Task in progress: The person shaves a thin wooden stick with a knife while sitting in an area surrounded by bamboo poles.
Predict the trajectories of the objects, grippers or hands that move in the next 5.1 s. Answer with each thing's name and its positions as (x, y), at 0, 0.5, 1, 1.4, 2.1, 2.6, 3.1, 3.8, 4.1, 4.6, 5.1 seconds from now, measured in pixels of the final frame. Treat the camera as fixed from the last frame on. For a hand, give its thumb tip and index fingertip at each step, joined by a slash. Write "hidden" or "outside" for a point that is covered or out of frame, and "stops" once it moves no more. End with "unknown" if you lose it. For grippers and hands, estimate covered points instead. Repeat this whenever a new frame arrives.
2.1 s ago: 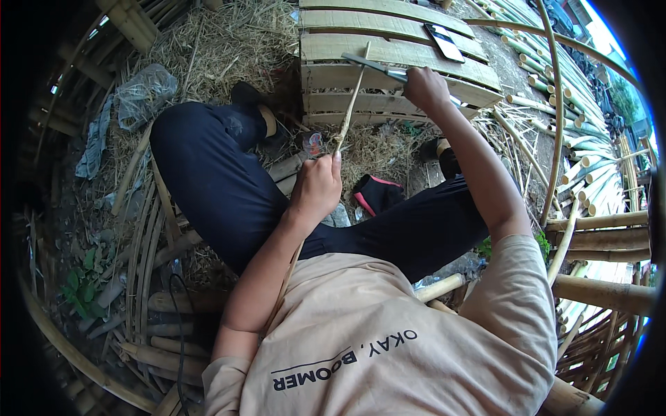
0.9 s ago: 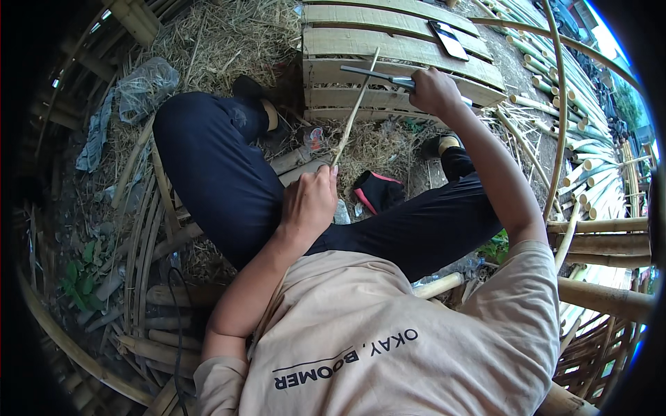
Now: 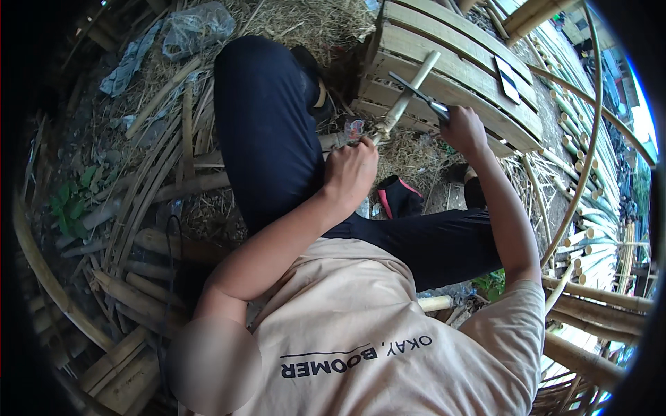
thin bamboo stick: (384, 128) (388, 121) (340, 184) stops
black pouch with strap: hidden hidden (223, 297) (224, 289) (217, 290) (159, 285) (168, 369) (140, 331) (155, 295) (164, 299) (161, 291)
left hand: (375, 148)/(362, 150) (375, 158)/(364, 144) (209, 288)/(207, 270) (231, 315)/(225, 270) (223, 313)/(224, 280) (145, 269)/(150, 254) (109, 406)/(138, 397) (105, 353)/(140, 308) (164, 292)/(166, 284) (194, 309)/(179, 290) (188, 303)/(183, 280)

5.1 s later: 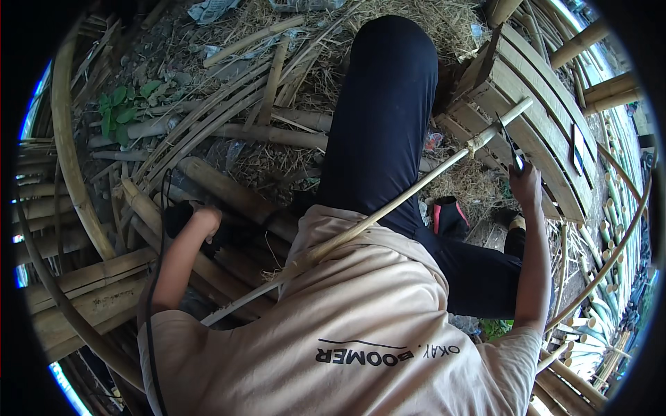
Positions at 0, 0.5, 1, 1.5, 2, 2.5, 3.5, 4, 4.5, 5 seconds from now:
thin bamboo stick: (410, 191) (410, 191) (463, 139) (459, 147) (465, 140) (467, 144) stops
knife with metal handle: (514, 152) (510, 155) (504, 150) (511, 148) (500, 148) (498, 148) (518, 144) (493, 140) (513, 141) (506, 146)
left hand: (208, 244)/(212, 220) (272, 200)/(268, 192) (462, 156)/(449, 138) (451, 163)/(437, 162) (455, 158)/(444, 153) (457, 160)/(443, 165) stops
right hand: (510, 163)/(518, 168) (511, 169)/(514, 166) (510, 170)/(513, 169) (515, 169)/(518, 171) (501, 164)/(506, 168) (503, 168)/(506, 168) (521, 165)/(521, 164) (505, 160)/(505, 160) (516, 163)/(516, 162) (509, 167)/(510, 167)

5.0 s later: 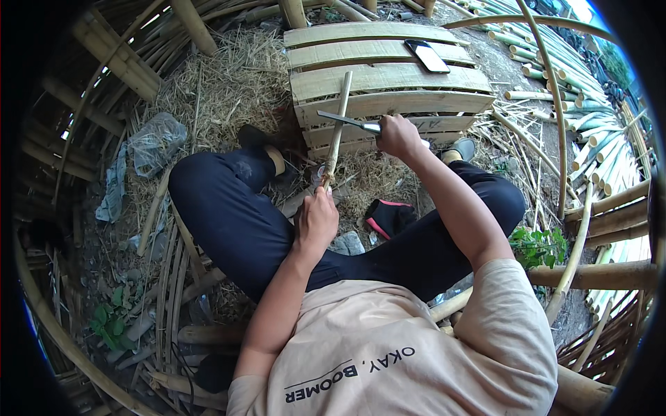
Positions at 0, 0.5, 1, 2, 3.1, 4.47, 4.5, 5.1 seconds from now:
knife with metal handle: (364, 126) (359, 136) (339, 146) (362, 127) (356, 150) (357, 129) stops
right hand: (383, 138)/(384, 135) (379, 142)/(380, 140) (365, 147)/(365, 143) (382, 137)/(382, 135) (379, 151)/(385, 148) (377, 141)/(379, 139) stops

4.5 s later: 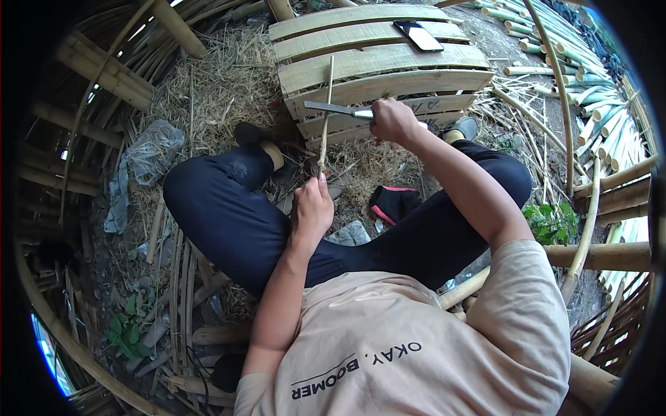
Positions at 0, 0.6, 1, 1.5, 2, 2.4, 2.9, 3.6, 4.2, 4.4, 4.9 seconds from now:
knife with metal handle: (355, 112) (353, 115) (360, 106) (354, 113) (343, 115) (352, 115) (348, 112) (343, 123) (355, 103) (352, 119) (358, 102)
right hand: (377, 124)/(380, 122) (376, 125)/(377, 123) (383, 120)/(384, 116) (380, 120)/(381, 119) (372, 122)/(373, 121) (373, 123)/(374, 121) (372, 127)/(374, 123) (365, 131)/(366, 127) (377, 115)/(379, 113) (372, 127)/(374, 123) (381, 115)/(382, 112)

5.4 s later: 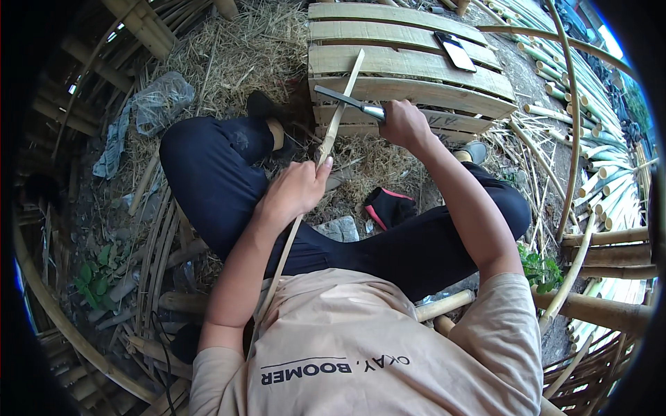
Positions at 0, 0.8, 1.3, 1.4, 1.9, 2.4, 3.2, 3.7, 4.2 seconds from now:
thin bamboo stick: (326, 149) (323, 170) (323, 170) (323, 170) (334, 157) stops
knife with metal handle: (365, 108) (365, 108) (367, 108) (368, 109) (371, 112) (380, 101) (365, 112) (385, 95) (378, 92)
left hand: (327, 160)/(310, 182) (297, 172)/(303, 170) (271, 93)/(270, 94) (315, 161)/(303, 152) (321, 175)/(319, 184) (319, 179)/(317, 190) stops
right hand: (388, 125)/(389, 121) (387, 126)/(388, 122) (388, 126)/(390, 123) (388, 128)/(391, 125) (390, 130)/(393, 127) (400, 119)/(401, 117) (395, 117)/(394, 114) (403, 112)/(405, 108) (399, 109)/(402, 106)

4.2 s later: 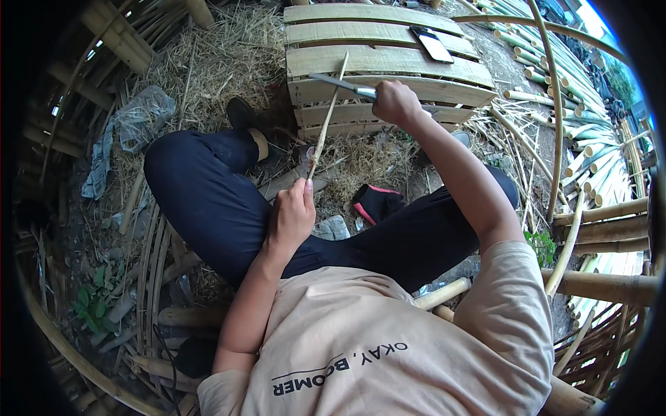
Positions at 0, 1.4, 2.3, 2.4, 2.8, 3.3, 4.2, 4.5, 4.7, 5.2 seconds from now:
knife with metal handle: (359, 90) (352, 110) (361, 90) (359, 107) (372, 90) (357, 95) (367, 75) (369, 73) (359, 85) (361, 84)
right hand: (381, 105)/(383, 102) (376, 124)/(376, 120) (385, 105)/(386, 102) (383, 110)/(383, 107) (389, 104)/(390, 102) (381, 105)/(382, 102) (384, 97)/(388, 91) (388, 93)/(391, 88) (385, 96)/(384, 91) (388, 98)/(390, 91)

